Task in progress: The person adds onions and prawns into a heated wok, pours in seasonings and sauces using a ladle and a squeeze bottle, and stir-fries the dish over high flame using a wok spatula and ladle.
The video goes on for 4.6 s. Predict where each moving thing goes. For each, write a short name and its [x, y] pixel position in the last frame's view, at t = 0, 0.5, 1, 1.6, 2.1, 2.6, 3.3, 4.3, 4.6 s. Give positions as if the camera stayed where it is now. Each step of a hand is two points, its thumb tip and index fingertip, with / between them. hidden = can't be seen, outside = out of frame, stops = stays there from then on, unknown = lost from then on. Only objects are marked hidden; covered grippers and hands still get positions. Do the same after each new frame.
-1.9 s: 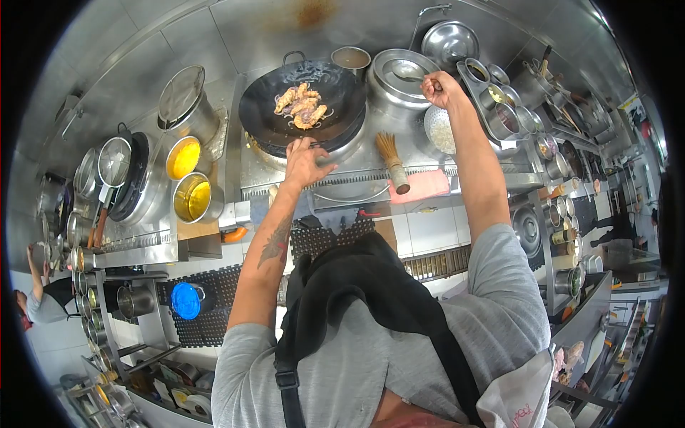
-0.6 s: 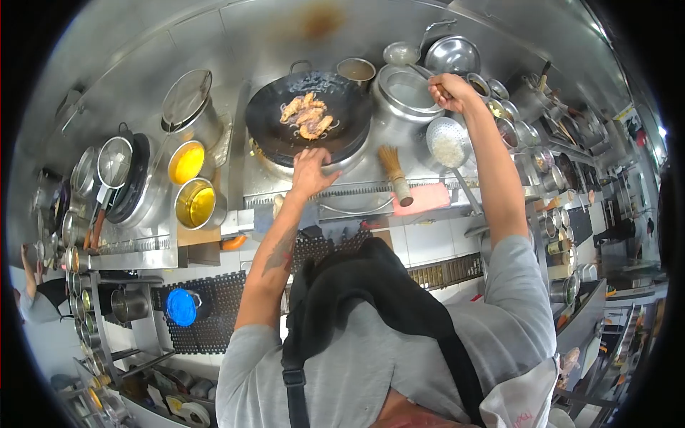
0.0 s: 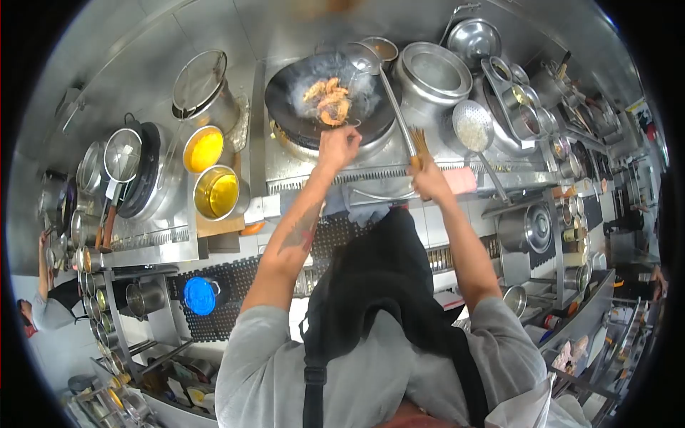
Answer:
black wok: [330, 98] [336, 98] [345, 94] stops
long steel ladle with wooden grip: [390, 96] [361, 105] [425, 88] [462, 72] [459, 70] [456, 72] stops
left hand: [359, 136]/[357, 136] [358, 137]/[354, 135] [370, 144]/[365, 138] [366, 216]/[363, 215] [376, 135]/[366, 133] [374, 154]/[369, 151] [383, 158]/[368, 155] stops
right hand: [413, 152]/[415, 148] [413, 134]/[404, 119] [434, 138]/[429, 147] [479, 79]/[469, 82] [473, 77]/[463, 80] [470, 77]/[460, 80] [471, 79]/[461, 83] [470, 77]/[464, 81] [470, 80]/[472, 81]

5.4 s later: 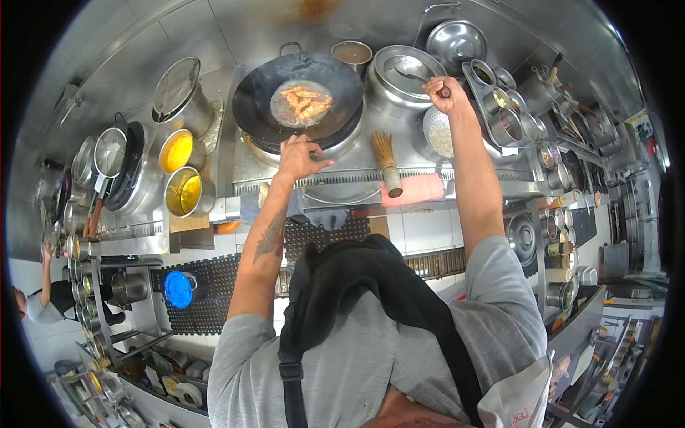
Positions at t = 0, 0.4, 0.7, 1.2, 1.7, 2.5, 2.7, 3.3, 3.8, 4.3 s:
long steel ladle with wooden grip: [418, 78] [417, 78] [418, 78] [418, 77] [416, 78] [430, 46] [420, 36] [370, 86] [428, 79] [441, 73]
right hand: [432, 80]/[430, 83] [432, 78]/[421, 83] [432, 78]/[421, 84] [431, 77]/[422, 83] [431, 76]/[421, 82] [443, 43]/[431, 51] [438, 40]/[429, 47] [394, 139]/[397, 133] [439, 85]/[444, 87] [448, 79]/[452, 82]

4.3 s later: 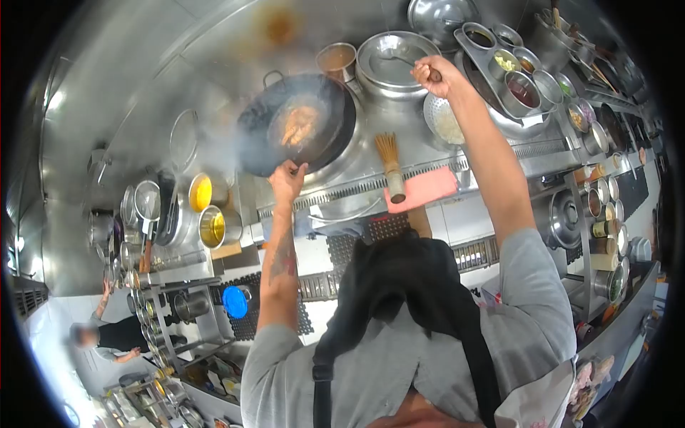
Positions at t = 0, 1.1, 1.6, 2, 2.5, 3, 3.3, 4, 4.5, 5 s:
black wok: [291, 124] [275, 130] [274, 133] [278, 129] [280, 129] [289, 124] [289, 120] [294, 119] [290, 123] [290, 123]
long steel ladle with wooden grip: [405, 60] [372, 38] [366, 22] [366, 37] [350, 59] [352, 95] [469, 57] [499, 55] [358, 97] [348, 122]
left hand: [306, 166]/[295, 173] [304, 191]/[297, 184] [302, 193]/[293, 183] [287, 173]/[281, 168] [296, 177]/[291, 168] [303, 168]/[300, 166] [309, 168]/[301, 165] [307, 164]/[302, 164] [307, 165]/[301, 166] [306, 166]/[302, 159]
right hand: [416, 64]/[420, 65] [382, 27]/[380, 38] [384, 13]/[381, 22] [382, 25]/[378, 38] [370, 69]/[374, 72] [385, 145]/[388, 132] [463, 104]/[465, 102] [503, 84]/[503, 86] [400, 162]/[399, 154] [386, 188]/[380, 181]

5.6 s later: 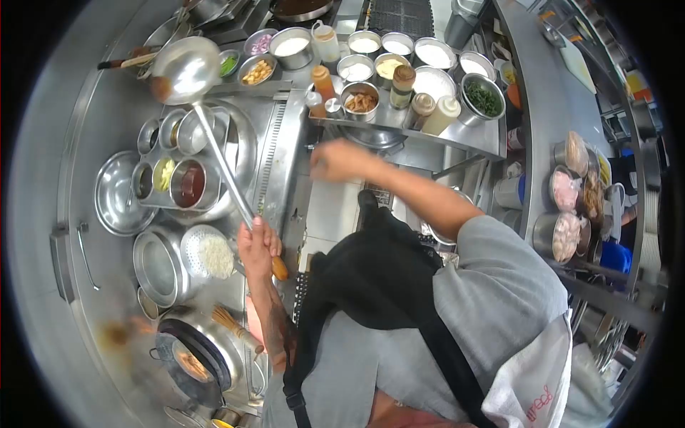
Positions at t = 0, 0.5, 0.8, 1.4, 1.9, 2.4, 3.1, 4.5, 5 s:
long steel ladle with wooden grip: [219, 160] [287, 81] [300, 72] [337, 59] [316, 89] [338, 72] [344, 65] outside [451, 20]
small metal seasoning spoon: hidden hidden [366, 66] [381, 59] [370, 72] [409, 54] [421, 49] [380, 32] [380, 32]
left hand: [254, 221]/[261, 225] [284, 150]/[290, 153] [281, 137]/[287, 139] [317, 103]/[326, 108] [272, 138]/[284, 144] [296, 110]/[306, 121] [321, 100]/[327, 108] [427, 17]/[432, 32] [421, 107]/[417, 84]
right hand: [316, 173]/[317, 163] [357, 49]/[357, 51] [375, 53]/[372, 55] [398, 42]/[396, 45] [383, 57]/[380, 61] [417, 46]/[415, 44] [431, 43]/[427, 46] outside/[411, 9] [470, 47]/[460, 44]

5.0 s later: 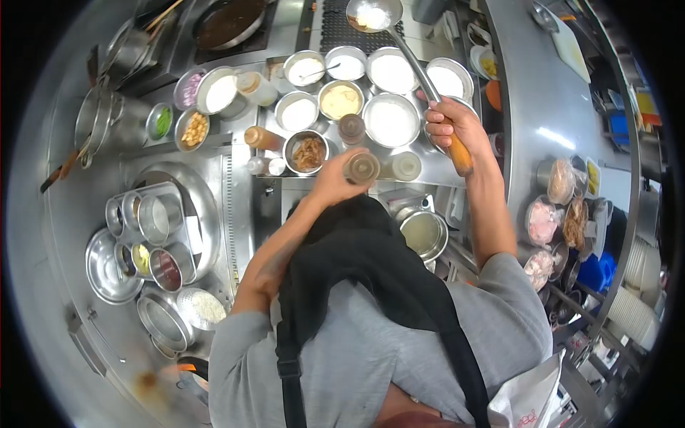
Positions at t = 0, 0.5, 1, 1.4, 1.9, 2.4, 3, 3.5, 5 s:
long steel ladle with wooden grip: [409, 59] [95, 293] [210, 409] [210, 403] [217, 423] [223, 415] [217, 407] [213, 399] [223, 333]
squeeze bottle of dark sauce: [361, 168] [251, 338] [277, 426] outside outside outside outside outside [390, 264]
labelled sauce bottle with brown top: [351, 129] hidden hidden hidden hidden hidden hidden hidden [265, 278]
left hand: [369, 187]/[363, 153] [274, 348]/[235, 338] [284, 425]/[271, 427] outside outside outside outside outside [295, 301]/[247, 262]
right hand: [434, 106]/[421, 97] [157, 306]/[141, 287] [220, 399]/[214, 393] [226, 395]/[222, 390] [229, 413]/[226, 409] [237, 409]/[240, 406] [234, 402]/[236, 399] [232, 391]/[229, 387] [291, 326]/[281, 317]

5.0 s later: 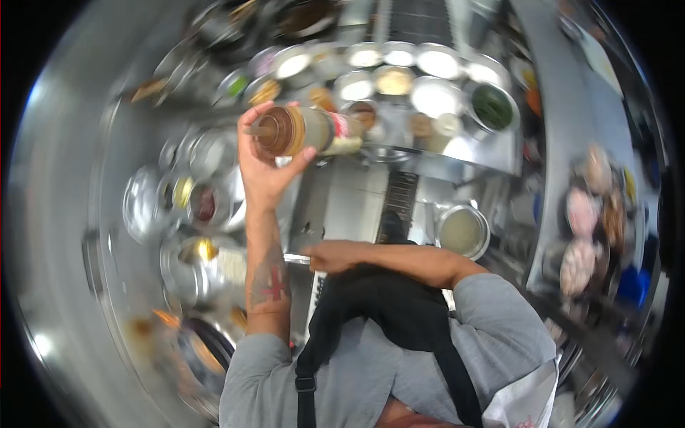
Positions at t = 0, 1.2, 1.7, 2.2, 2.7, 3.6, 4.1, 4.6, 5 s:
long steel ladle with wooden grip: [238, 256] [187, 385] [201, 379] [200, 365] [206, 384] [196, 379] [192, 341] [235, 278] [235, 263]
labelled sauce bottle with brown top: [305, 131] [221, 413] [217, 406] [226, 418] [222, 412] [219, 421] [196, 331] [393, 121] hidden
left hand: [327, 150]/[296, 107] [218, 410]/[218, 412] [223, 406]/[215, 408] [228, 416]/[224, 419] [227, 410]/[221, 413] [216, 418]/[215, 417] [204, 334]/[188, 316] [404, 130]/[382, 110] [336, 240]/[326, 222]
right hand: [311, 268]/[303, 260] [206, 380]/[202, 371] [220, 377]/[222, 376] [223, 367]/[223, 363] [229, 383]/[230, 381] [220, 376]/[216, 370] [249, 344]/[252, 343] [324, 291]/[315, 286] [302, 284]/[288, 275]

